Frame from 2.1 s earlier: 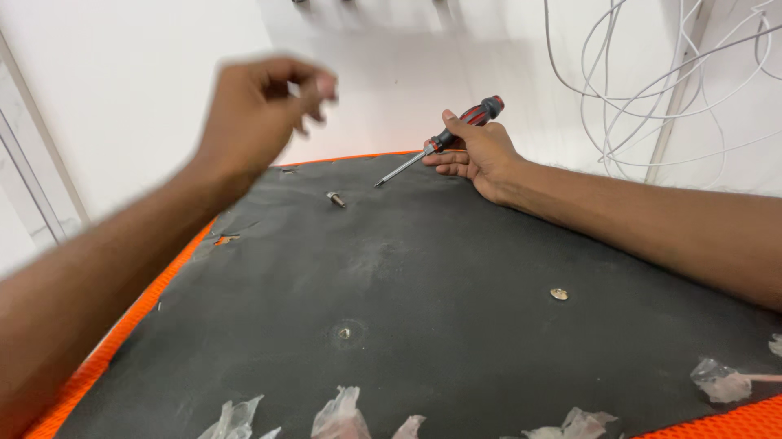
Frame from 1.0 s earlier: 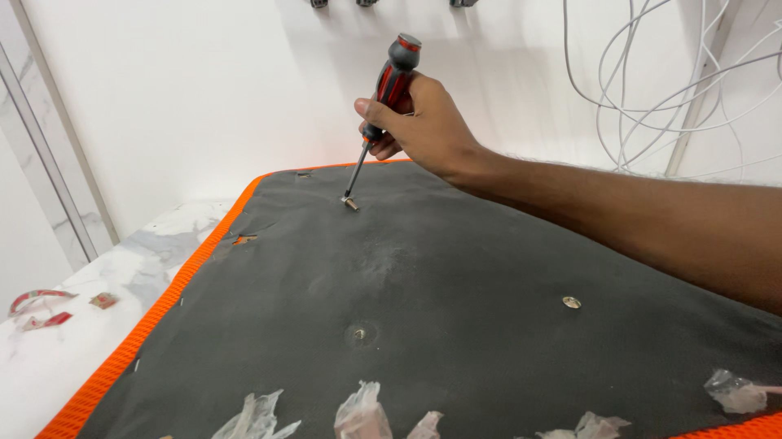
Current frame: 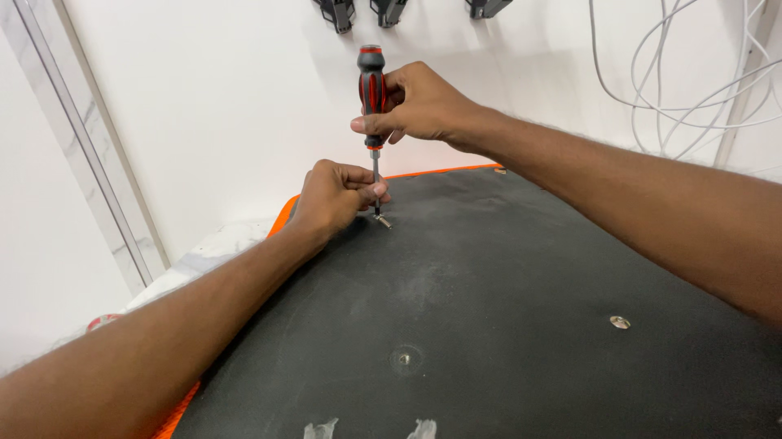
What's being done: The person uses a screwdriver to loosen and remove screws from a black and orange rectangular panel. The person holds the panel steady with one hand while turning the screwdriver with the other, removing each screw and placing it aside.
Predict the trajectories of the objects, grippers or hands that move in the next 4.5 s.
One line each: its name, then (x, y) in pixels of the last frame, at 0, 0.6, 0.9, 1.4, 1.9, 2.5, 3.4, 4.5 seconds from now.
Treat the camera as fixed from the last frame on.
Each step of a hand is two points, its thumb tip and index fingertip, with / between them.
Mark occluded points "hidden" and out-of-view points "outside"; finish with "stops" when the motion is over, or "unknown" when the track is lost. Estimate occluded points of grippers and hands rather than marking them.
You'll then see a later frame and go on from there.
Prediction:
red and black screwdriver: (373, 115) (365, 112) (367, 114) (375, 117) (384, 112) (392, 118) (406, 121) (410, 120)
right hand: (358, 127)/(372, 120) (356, 117)/(361, 119) (349, 96)/(365, 84) (363, 98)/(369, 93) (366, 120)/(371, 129) (379, 167)/(382, 174) (384, 169)/(383, 167) (381, 172)/(387, 156)

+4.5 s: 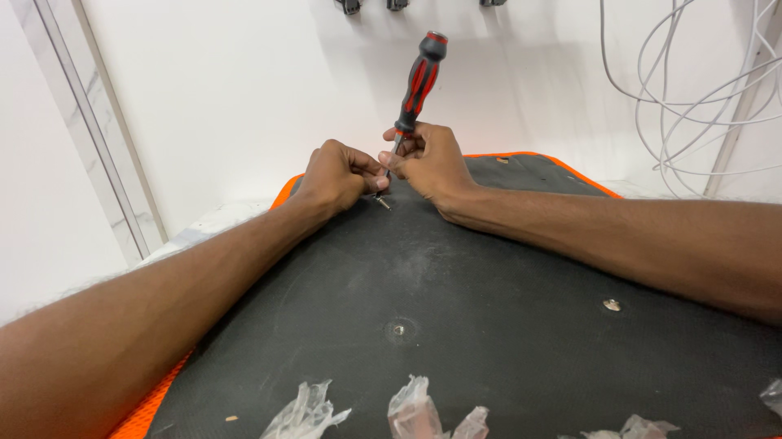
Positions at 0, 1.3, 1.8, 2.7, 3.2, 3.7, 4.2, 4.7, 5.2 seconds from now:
red and black screwdriver: (412, 104) (408, 101) (403, 100) (407, 98) (403, 99) (403, 101) (407, 99) (419, 106) (428, 112)
left hand: (385, 182)/(382, 179) (390, 173)/(396, 172) (390, 177)/(386, 175) (390, 169)/(395, 173) (392, 178)/(386, 176) (392, 178)/(379, 172) (357, 79)/(368, 93) (353, 103)/(364, 104) (352, 113)/(364, 106)

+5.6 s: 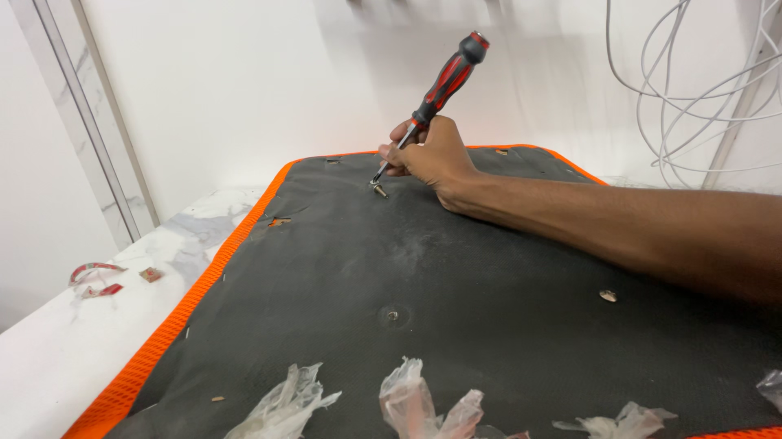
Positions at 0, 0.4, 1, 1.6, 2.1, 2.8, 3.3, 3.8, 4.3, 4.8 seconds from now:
red and black screwdriver: (434, 101) (430, 109) (432, 101) (416, 86) (411, 85) (423, 85) stops
left hand: (354, 127)/(365, 114) (353, 154)/(363, 138) (393, 166)/(397, 156) (395, 147)/(402, 153) (395, 150)/(400, 152) (399, 152)/(404, 150) (403, 151)/(408, 152) (402, 160)/(396, 150) (401, 149)/(406, 147) (406, 152)/(399, 153)
right hand: (384, 149)/(394, 138) (383, 161)/(391, 144) (385, 152)/(399, 139) (398, 107)/(392, 118) (394, 104)/(391, 124) (397, 99)/(398, 128) (394, 99)/(398, 137) (398, 98)/(394, 135) (398, 99)/(396, 137) (399, 97)/(400, 117)

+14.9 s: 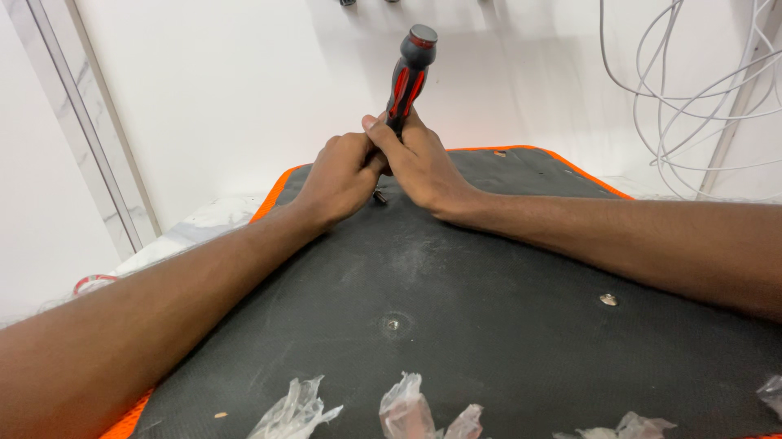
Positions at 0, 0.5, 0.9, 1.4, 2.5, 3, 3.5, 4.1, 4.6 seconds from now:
right hand: (370, 121)/(377, 138) (370, 120)/(379, 133) (379, 114)/(387, 125) (380, 113)/(387, 130) (378, 116)/(386, 135) (375, 118)/(385, 136) (375, 119)/(385, 137) (376, 115)/(388, 124) (375, 116)/(382, 139)

